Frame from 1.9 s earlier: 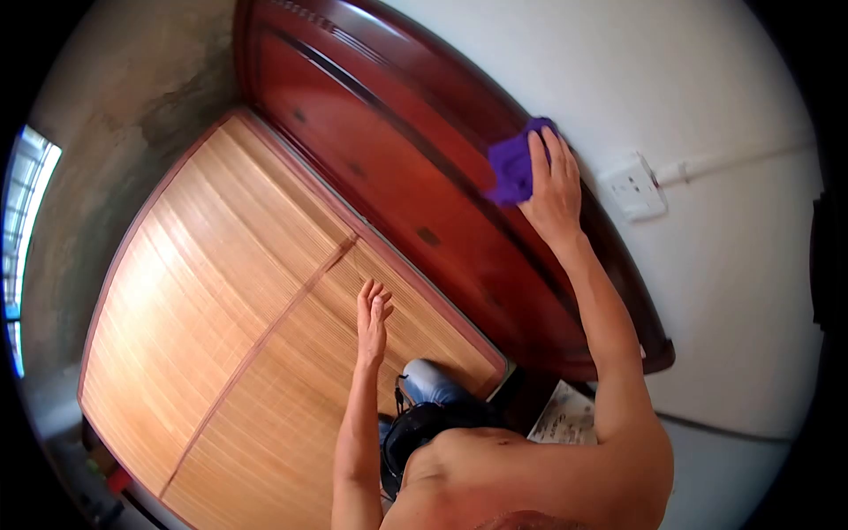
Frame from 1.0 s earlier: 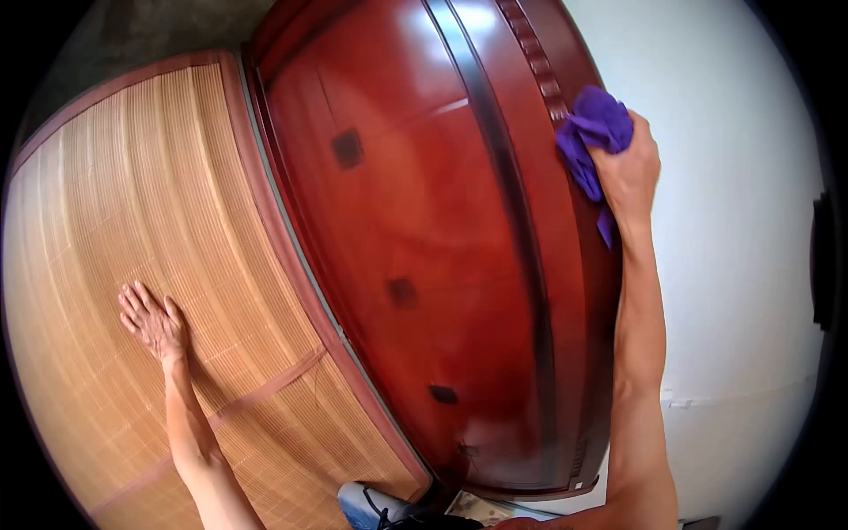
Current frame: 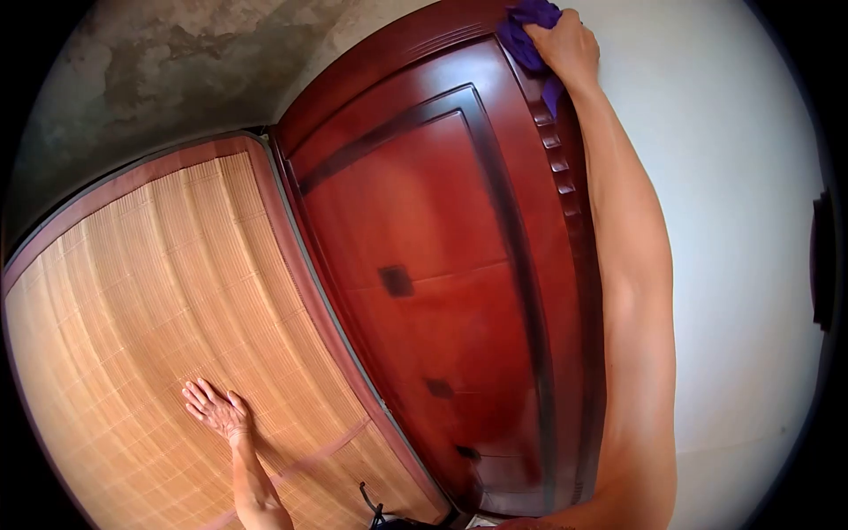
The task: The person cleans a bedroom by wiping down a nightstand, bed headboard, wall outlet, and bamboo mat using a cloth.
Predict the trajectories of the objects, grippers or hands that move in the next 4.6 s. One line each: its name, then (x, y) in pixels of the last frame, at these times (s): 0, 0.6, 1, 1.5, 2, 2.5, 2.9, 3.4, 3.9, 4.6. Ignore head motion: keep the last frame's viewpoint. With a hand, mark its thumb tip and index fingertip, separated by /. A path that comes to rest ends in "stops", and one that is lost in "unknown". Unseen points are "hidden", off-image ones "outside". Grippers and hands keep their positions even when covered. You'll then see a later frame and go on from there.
purple cleaning cloth: (529, 37) (525, 19) (564, 90) (304, 153) (364, 314) (425, 435) (406, 397) (377, 335) (336, 325) (396, 426)
left hand: (226, 391)/(196, 379) (228, 392)/(198, 379) (228, 393)/(198, 380) (228, 393)/(198, 378) (228, 389)/(200, 378) (227, 388)/(202, 378) (228, 388)/(203, 378) (228, 386)/(204, 377) (224, 383)/(199, 373) (248, 441)/(229, 427)
right hand: (536, 28)/(566, 26) outside (555, 79)/(573, 51) (299, 153)/(291, 139) (385, 110)/(385, 95) (427, 435)/(417, 426) (345, 243)/(340, 231) (380, 346)/(372, 334) (335, 324)/(325, 308) (392, 433)/(389, 423)

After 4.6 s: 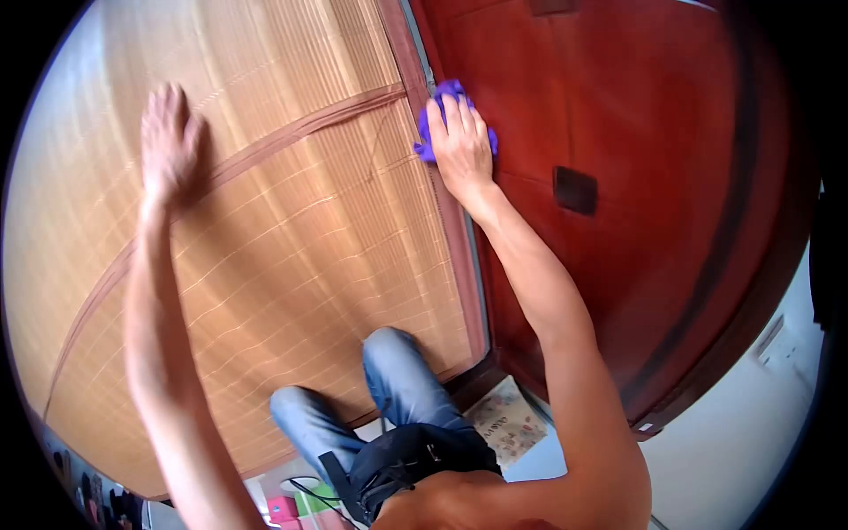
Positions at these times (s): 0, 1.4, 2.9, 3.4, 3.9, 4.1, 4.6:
purple cleaning cloth: (450, 125) (804, 285) (768, 423) hidden (795, 385) (782, 414) hidden
left hand: (196, 113)/(174, 82) (254, 468)/(234, 447) (270, 457)/(239, 425) (265, 459)/(236, 430) (266, 457)/(239, 429) (261, 453)/(241, 430) (270, 458)/(244, 428)
right hand: (441, 139)/(439, 111) (797, 286)/(815, 280) (766, 422)/(775, 419) unknown

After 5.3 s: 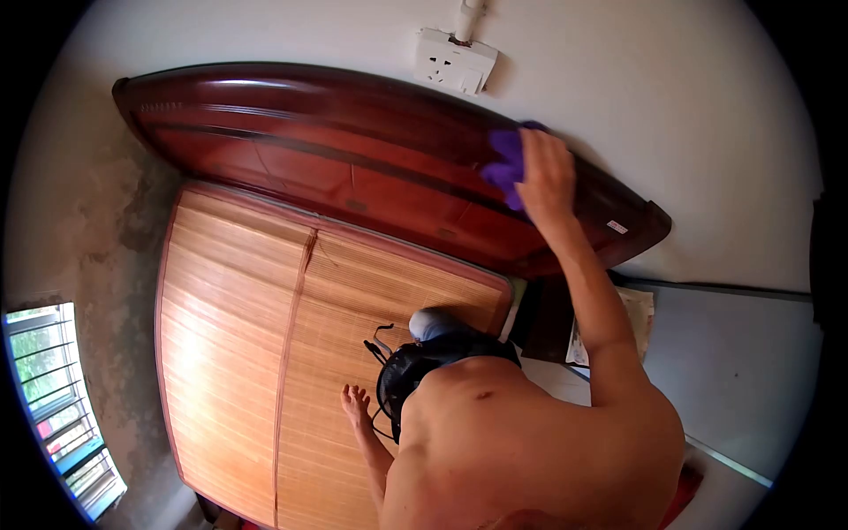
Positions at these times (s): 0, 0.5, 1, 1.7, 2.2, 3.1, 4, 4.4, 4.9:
purple cleaning cloth: (511, 163) (398, 240) (374, 53) (400, 79) (446, 47) (425, 48) (447, 72) (459, 155) (395, 84)
left hand: (350, 384)/(345, 383) (366, 267)/(391, 232) (399, 67)/(371, 32) (412, 94)/(392, 66) (449, 62)/(453, 41) (424, 67)/(426, 30) (458, 84)/(436, 56) (463, 156)/(449, 132) (403, 86)/(393, 70)
right hand: (517, 161)/(525, 134) (413, 252)/(413, 202) (585, 173)/(595, 155) (582, 174)/(580, 158) stops

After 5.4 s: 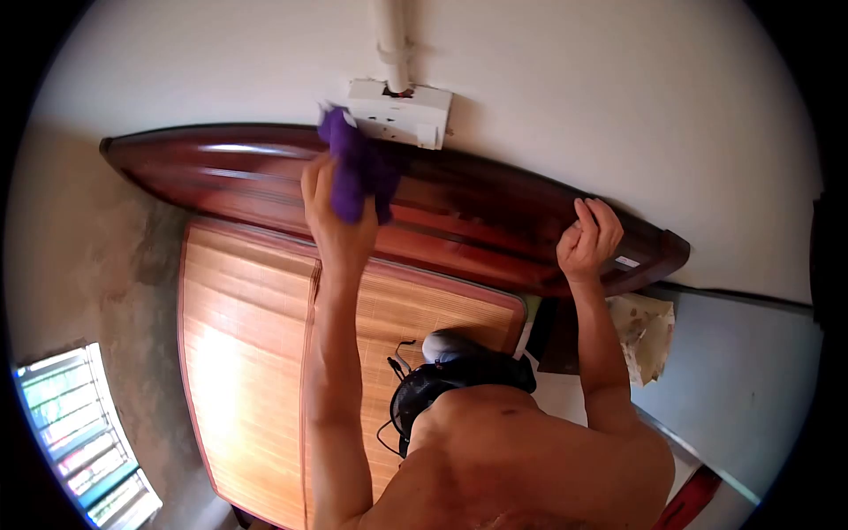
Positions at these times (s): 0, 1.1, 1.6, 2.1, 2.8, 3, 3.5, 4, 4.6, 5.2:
purple cleaning cloth: (358, 167) (391, 306) (425, 290) (407, 114) (340, 227) hidden outside (358, 79) (442, 128) (397, 146)
left hand: (368, 185)/(358, 163) (395, 309)/(379, 284) (401, 291)/(372, 232) (368, 335)/(340, 277) (359, 367)/(345, 335) (351, 370)/(341, 339) (352, 364)/(342, 339) (355, 359)/(348, 336) (355, 359)/(351, 339) (351, 363)/(348, 350)
right hand: (582, 219)/(581, 200) (470, 198)/(458, 157) (435, 347)/(440, 246) (414, 126)/(399, 108) (367, 220)/(327, 217) unknown

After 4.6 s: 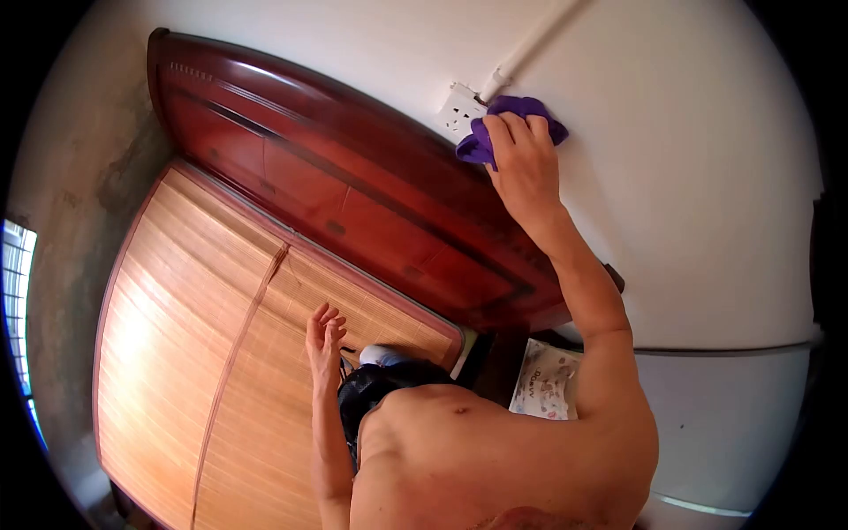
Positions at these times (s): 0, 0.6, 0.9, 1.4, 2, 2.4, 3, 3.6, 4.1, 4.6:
purple cleaning cloth: (510, 130) (443, 145) (471, 145) (446, 180) (432, 166) (443, 121) (465, 171) (473, 182) (429, 143) (490, 202)
left hand: (333, 319)/(327, 304) (320, 327)/(316, 318) (320, 334)/(317, 325) (320, 331)/(318, 323) (315, 335)/(313, 326) (314, 336)/(313, 327) (307, 346)/(304, 337) (316, 343)/(314, 334) stops
right hand: (491, 142)/(485, 124) (440, 167)/(428, 155) (469, 163)/(461, 150) (459, 161)/(447, 147) (432, 152)/(430, 149) (431, 117)/(432, 116) (469, 184)/(460, 159) (482, 174)/(492, 152) (466, 143)/(468, 142) (511, 201)/(508, 178)

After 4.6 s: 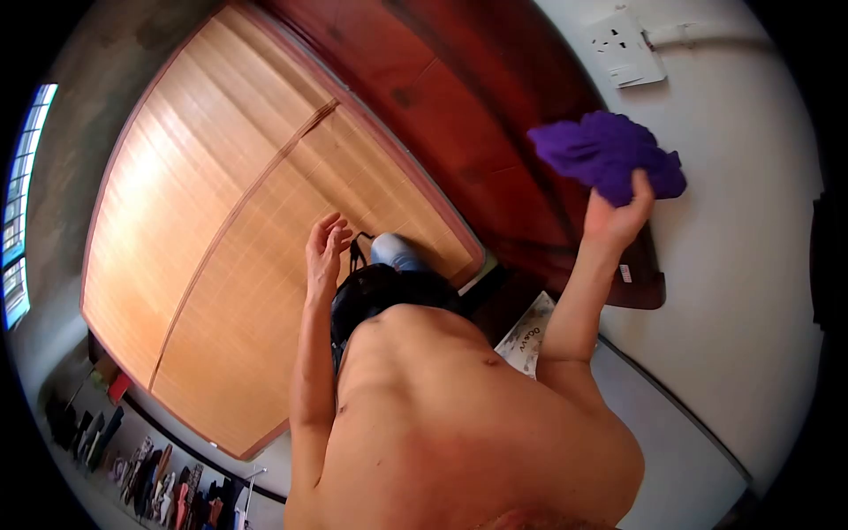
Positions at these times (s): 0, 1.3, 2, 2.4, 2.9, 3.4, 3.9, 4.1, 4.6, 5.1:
purple cleaning cloth: (610, 156) (610, 178) (521, 34) (549, 75) outside (379, 37) (375, 114) (355, 118) (491, 280) (338, 129)
left hand: (337, 223)/(338, 213) (338, 217)/(336, 206) (325, 220)/(325, 212) (330, 223)/(331, 216) (300, 246)/(299, 242) (305, 251)/(304, 248) (308, 260)/(308, 257) (309, 267)/(309, 266) (323, 254)/(323, 252) (315, 249)/(296, 245)
right hand: (634, 170)/(639, 143) (594, 180)/(635, 161) (493, 35)/(535, 1) (522, 70)/(564, 40) outside (354, 44)/(350, 39) (367, 114)/(360, 112) (359, 119)/(351, 115) (485, 275)/(487, 268) (343, 131)/(340, 120)

